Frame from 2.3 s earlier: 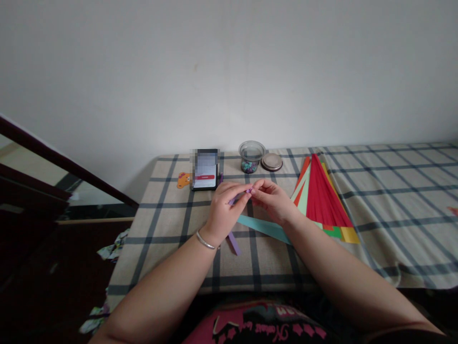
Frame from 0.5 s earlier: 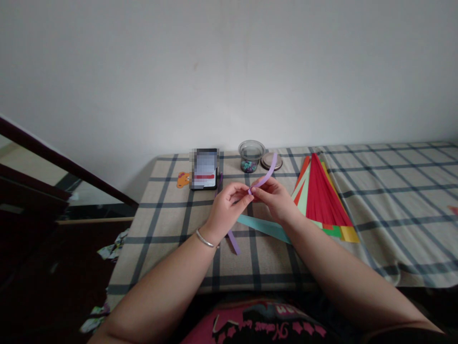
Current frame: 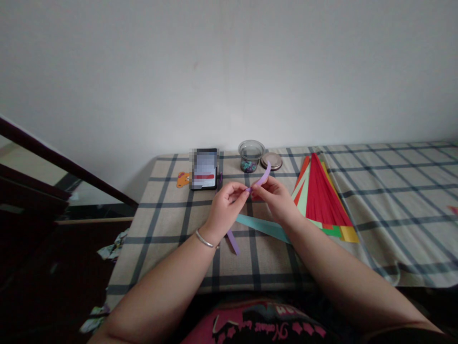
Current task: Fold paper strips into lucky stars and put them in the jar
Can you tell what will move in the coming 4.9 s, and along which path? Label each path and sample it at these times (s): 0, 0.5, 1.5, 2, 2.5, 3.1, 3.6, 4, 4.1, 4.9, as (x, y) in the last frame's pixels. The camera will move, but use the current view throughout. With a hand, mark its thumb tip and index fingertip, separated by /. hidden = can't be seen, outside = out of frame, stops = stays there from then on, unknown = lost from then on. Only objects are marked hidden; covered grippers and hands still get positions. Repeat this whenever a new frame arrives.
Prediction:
left hand: (249, 193)/(247, 191) (251, 192)/(249, 191) (249, 195)/(253, 184) (247, 191)/(247, 191) (248, 192)/(247, 190) (249, 192)/(249, 190) (248, 192)/(252, 191) (249, 193)/(252, 192) (250, 193)/(253, 193) (247, 193)/(252, 187)

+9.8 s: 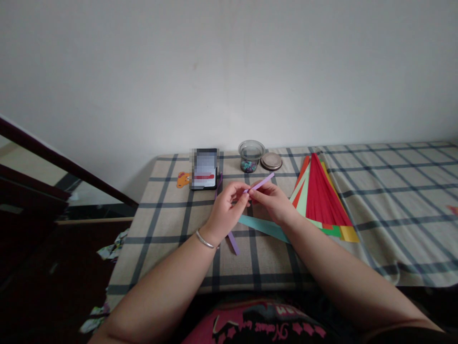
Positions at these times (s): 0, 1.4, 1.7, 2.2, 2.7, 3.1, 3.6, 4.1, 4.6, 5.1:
left hand: (249, 194)/(249, 190) (247, 190)/(254, 185) (253, 195)/(254, 181) (249, 193)/(254, 183) (247, 191)/(246, 191) (246, 190)/(246, 191) (246, 190)/(250, 190) (249, 191)/(259, 190) (248, 192)/(248, 193) (250, 192)/(248, 193)

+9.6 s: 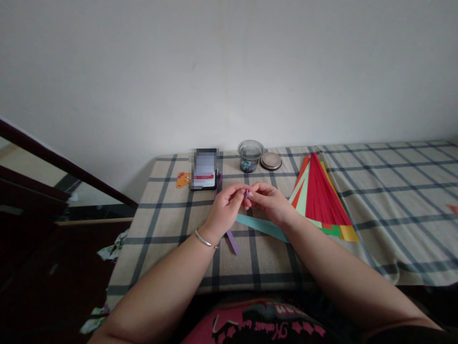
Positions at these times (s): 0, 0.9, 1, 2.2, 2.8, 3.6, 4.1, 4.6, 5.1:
purple paper strip (lucky star): (247, 193) (246, 191) (246, 191) (248, 193) (238, 188) (241, 192) (242, 196) (244, 200) (241, 196)
left hand: (246, 189)/(252, 190) (246, 190)/(253, 188) (246, 189)/(253, 188) (252, 194)/(247, 192) (242, 190)/(235, 180) (242, 195)/(246, 193) (240, 197)/(242, 202) (239, 200)/(242, 204) (242, 198)/(246, 200)

